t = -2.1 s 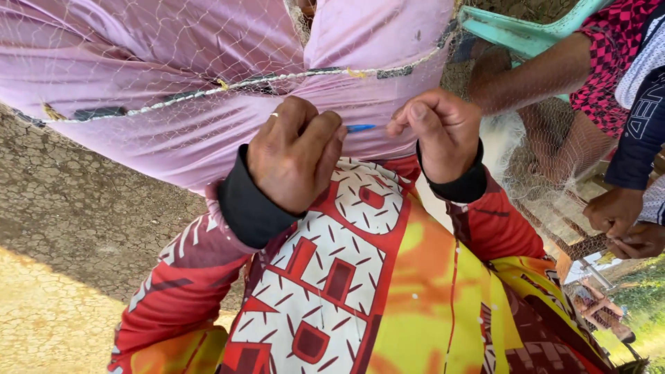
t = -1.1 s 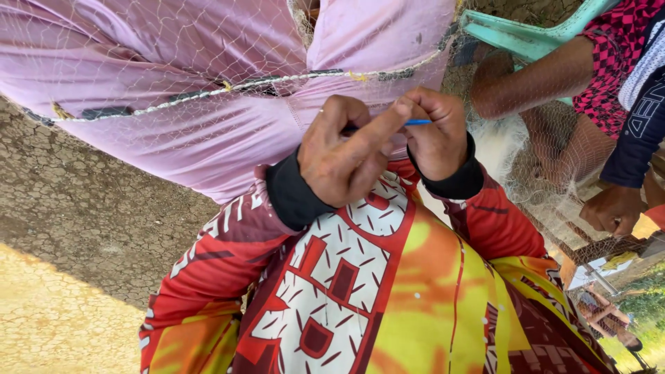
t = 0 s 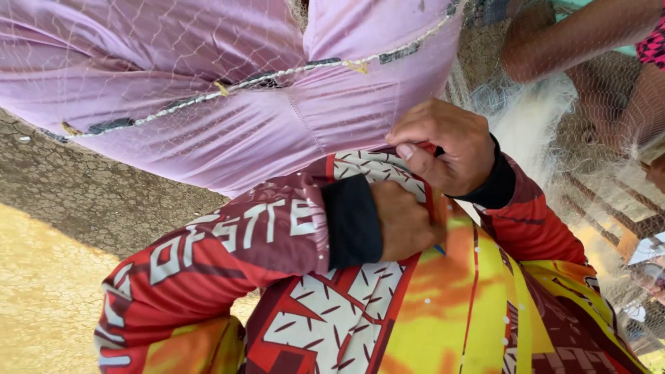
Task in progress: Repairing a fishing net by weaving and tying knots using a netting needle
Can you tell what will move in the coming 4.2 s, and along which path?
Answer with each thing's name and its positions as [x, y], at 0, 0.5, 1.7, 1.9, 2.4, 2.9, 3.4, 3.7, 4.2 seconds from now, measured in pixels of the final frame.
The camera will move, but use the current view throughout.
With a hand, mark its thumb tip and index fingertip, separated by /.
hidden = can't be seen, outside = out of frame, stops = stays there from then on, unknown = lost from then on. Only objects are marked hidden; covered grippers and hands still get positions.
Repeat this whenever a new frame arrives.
blue netting needle: [439, 248] [434, 247] [401, 135] [400, 136] [376, 279] [370, 143] [373, 125] [398, 103] [237, 159]
fishing net with weighted rope: [281, 69] [310, 64] [285, 69] [283, 73] [287, 64] [289, 70] [275, 74] [275, 74] [270, 73]
left hand: [426, 227]/[420, 232] [426, 225]/[411, 232] [375, 130]/[391, 117] [374, 133]/[391, 120] [354, 270]/[379, 250] [355, 136]/[346, 107] [364, 135]/[364, 104] [399, 127]/[393, 87] [241, 181]/[240, 172]
right hand: [399, 144]/[389, 142] [442, 151]/[417, 145] [402, 139]/[421, 121] [403, 142]/[417, 125] [387, 131]/[412, 116] [410, 125]/[430, 73] [403, 130]/[428, 59] [391, 128]/[430, 54] [378, 113]/[398, 66]

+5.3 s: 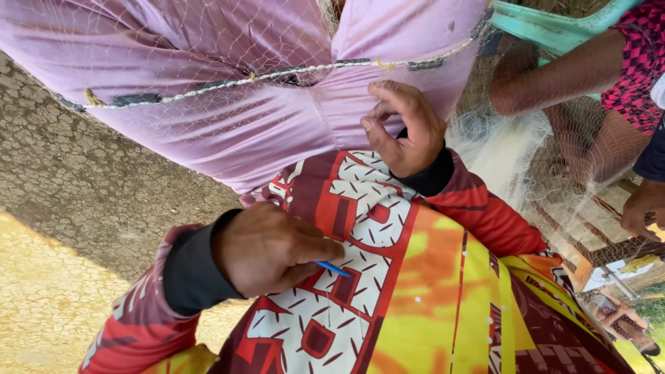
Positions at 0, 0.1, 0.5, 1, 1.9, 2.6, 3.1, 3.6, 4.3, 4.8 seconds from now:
blue netting needle: [329, 267] [351, 260] [383, 196] [310, 209] [272, 92] [430, 204] [442, 195] [452, 187] [458, 205] [445, 201]
fishing net with weighted rope: [306, 65] [308, 63] [313, 63] [321, 65] [337, 70] [316, 81] [310, 86] [306, 87] [305, 87] [305, 81]
left hand: [314, 267]/[337, 256] [338, 257]/[361, 251] [398, 196]/[418, 184] [359, 203]/[376, 193] [332, 97]/[345, 76] [422, 202]/[460, 177] [422, 200]/[456, 175] [431, 193]/[453, 163] [440, 209]/[471, 183] [433, 209]/[455, 185]
right hand: [363, 116]/[373, 91] [368, 106]/[382, 91] [355, 120]/[361, 113] [379, 94]/[385, 61] [435, 101]/[438, 96] [396, 130]/[396, 112] [408, 124]/[405, 124] [412, 121]/[411, 118] [386, 126]/[384, 111] [388, 123]/[386, 118]

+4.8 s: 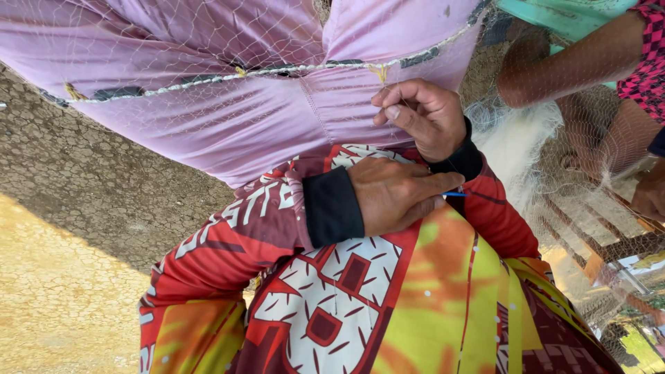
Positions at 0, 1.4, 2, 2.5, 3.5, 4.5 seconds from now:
blue netting needle: [451, 194] [457, 196] [443, 321] [385, 231] [404, 300] [404, 300]
fishing net with weighted rope: [299, 64] [309, 66] [315, 63] [312, 62] [308, 50] [310, 47]
left hand: [435, 204]/[460, 179] [450, 201]/[479, 171] [472, 255]/[481, 254] [440, 276]/[453, 286] [104, 153]/[114, 148] [140, 131]/[139, 133]
right hand: [388, 110]/[387, 105] [392, 114]/[389, 88] [401, 120]/[398, 99] [403, 117]/[405, 96] [396, 77]/[395, 51] [398, 74]/[397, 52]

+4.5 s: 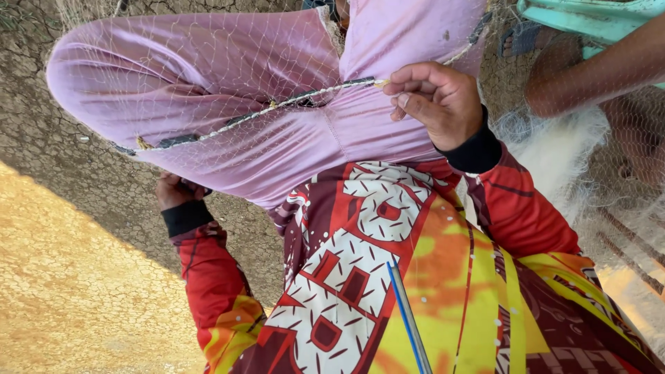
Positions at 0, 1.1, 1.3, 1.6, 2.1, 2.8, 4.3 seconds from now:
blue-handled scissors: [193, 188] [189, 179] [165, 192] [317, 196] [362, 157] [323, 196] [293, 201]
left hand: [178, 170]/[177, 172] [181, 172]/[188, 136] [179, 188]/[162, 178] [323, 214]/[316, 172] [356, 172]/[362, 132] [328, 214]/[321, 161] [474, 341]/[480, 347]
right hand: [399, 102]/[396, 83] [408, 100]/[417, 78] [405, 109]/[415, 80] [402, 111]/[412, 77] [407, 114]/[418, 69] [410, 121]/[412, 104] [349, 89]/[347, 78]

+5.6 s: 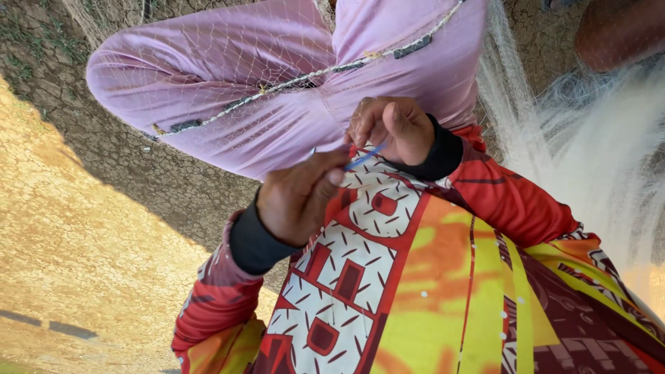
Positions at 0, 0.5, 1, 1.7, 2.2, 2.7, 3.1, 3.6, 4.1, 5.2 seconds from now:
blue netting needle: [359, 161] [344, 148] [356, 174] [323, 140] [385, 241] [348, 207] [463, 233] [497, 208] [500, 197] [435, 261]
fishing net with weighted rope: [310, 73] [309, 75] [313, 77] [316, 73] [317, 74] [308, 72] [286, 87] [288, 92] [294, 86] [296, 79]
left hand: [342, 175]/[356, 157] [333, 158]/[329, 151] [354, 190]/[362, 173] [313, 158]/[320, 138] [387, 252]/[402, 241] [329, 225]/[338, 201] [415, 251]/[427, 223] [438, 230]/[449, 207] [449, 215]/[456, 192] [394, 267]/[417, 247]
right hand: [394, 107]/[362, 134] [392, 114]/[353, 135] [410, 88]/[370, 95] [410, 121]/[380, 98] [367, 132]/[358, 111] [383, 118]/[369, 100] [357, 123]/[364, 77] [368, 141]/[358, 132] [364, 114]/[359, 102] [345, 163]/[347, 142]

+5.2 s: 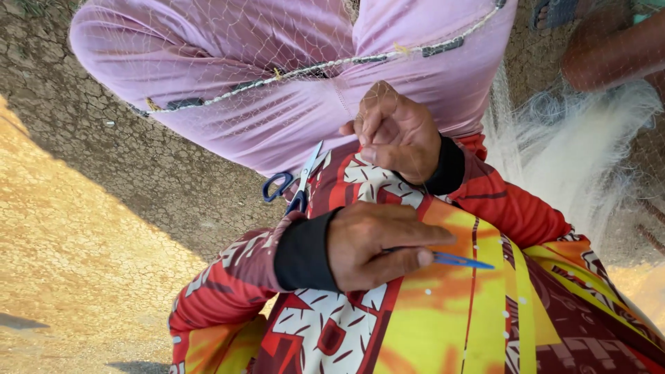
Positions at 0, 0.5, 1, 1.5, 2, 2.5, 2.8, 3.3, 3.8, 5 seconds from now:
blue netting needle: [447, 259] [359, 144] [360, 145] [356, 135] [393, 131] [369, 190] [392, 186] [440, 281] [371, 189] [470, 252]
fishing net with weighted rope: [328, 62] [338, 62] [342, 64] [340, 63] [339, 64] [338, 67] [336, 68] [339, 73] [342, 80] [338, 76]
left hand: [425, 260]/[445, 241] [345, 155]/[340, 148] [343, 154]/[342, 146] [333, 148]/[329, 149] [388, 141]/[394, 114] [371, 189]/[369, 171] [383, 191]/[379, 172] [417, 264]/[415, 230] [357, 182]/[350, 159] [412, 241]/[399, 234]
right hand: [365, 155]/[374, 133] [445, 106]/[399, 138] [443, 112]/[400, 142] [442, 123]/[387, 140] [424, 142]/[376, 136] [376, 139]/[368, 135] [379, 138]/[379, 113] [365, 145]/[375, 114] [378, 141]/[380, 133] [385, 155]/[390, 143]

